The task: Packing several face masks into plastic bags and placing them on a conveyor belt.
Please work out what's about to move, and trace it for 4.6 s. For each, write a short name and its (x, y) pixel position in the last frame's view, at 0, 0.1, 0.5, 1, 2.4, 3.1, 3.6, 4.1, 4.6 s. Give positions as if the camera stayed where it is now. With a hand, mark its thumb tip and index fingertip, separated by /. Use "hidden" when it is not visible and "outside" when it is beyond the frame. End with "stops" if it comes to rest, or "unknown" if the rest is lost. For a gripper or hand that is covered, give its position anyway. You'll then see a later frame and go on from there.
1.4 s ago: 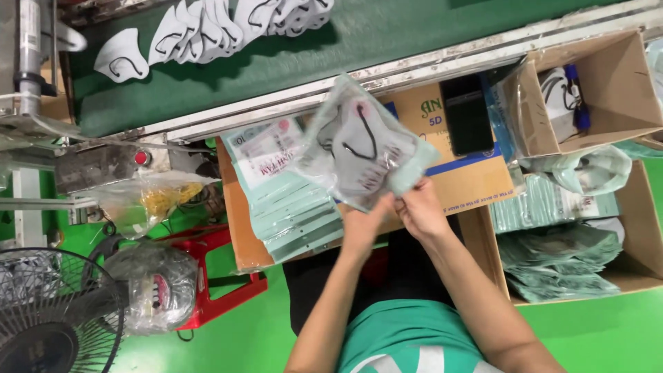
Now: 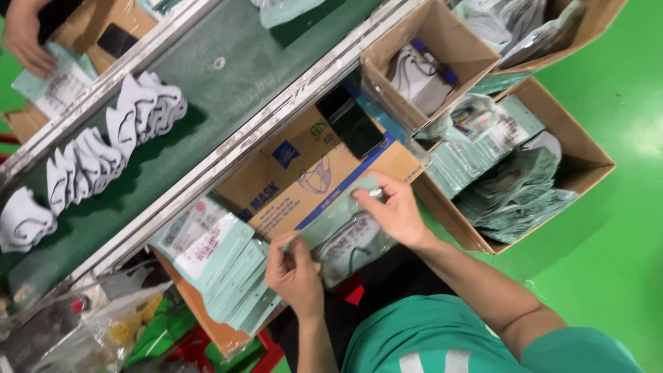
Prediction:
stack of white face masks with black ear loops: (147, 108) (147, 108) (147, 108) (147, 108) (147, 108) (236, 165) (343, 197) (340, 165) (295, 208)
left hand: (296, 237)/(301, 240) (303, 238)/(303, 237) (330, 233)/(327, 230) (304, 248)/(286, 227) (324, 256)/(312, 236) (230, 243)/(177, 232) (334, 234)/(276, 210) (265, 261)/(253, 246) (253, 250)/(254, 248)
right hand: (356, 199)/(348, 191) (356, 197)/(349, 191) (354, 222)/(349, 217) outside unknown

